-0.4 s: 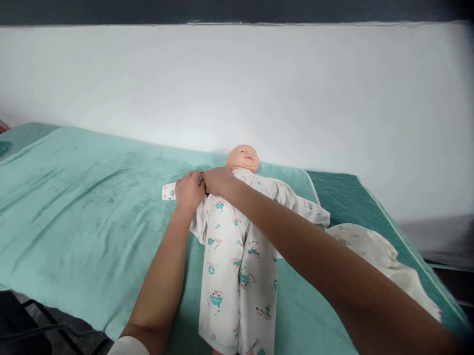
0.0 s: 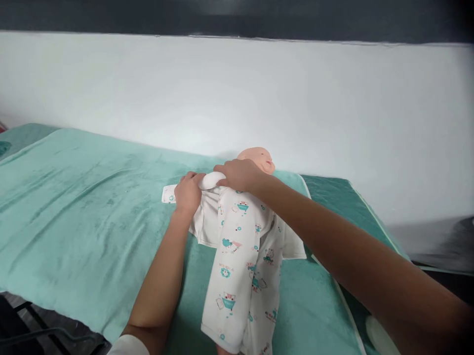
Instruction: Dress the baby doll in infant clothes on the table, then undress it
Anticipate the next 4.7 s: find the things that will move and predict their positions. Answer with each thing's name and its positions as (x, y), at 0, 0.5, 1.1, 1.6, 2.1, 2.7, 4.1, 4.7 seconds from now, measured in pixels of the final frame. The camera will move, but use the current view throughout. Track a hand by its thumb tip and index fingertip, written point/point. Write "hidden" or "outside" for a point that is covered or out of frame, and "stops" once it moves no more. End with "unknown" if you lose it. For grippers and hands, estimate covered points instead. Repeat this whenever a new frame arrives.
baby doll in printed pants: (249, 219) (249, 218) (244, 221) (242, 216) (236, 217) (230, 217) (219, 215) (235, 219)
white printed baby shirt: (287, 237) (289, 237) (285, 238) (286, 239) (281, 232) (277, 228) (272, 219) (283, 231)
left hand: (195, 184)/(206, 176) (192, 187)/(199, 180) (200, 186)/(204, 182) (214, 185)/(217, 173) unknown
right hand: (219, 182)/(221, 178) (219, 181)/(221, 177) (259, 181)/(255, 176) (286, 196)/(282, 186) (286, 193)/(281, 193) (293, 195)/(285, 192) (306, 199)/(303, 188) (268, 192)/(264, 181)

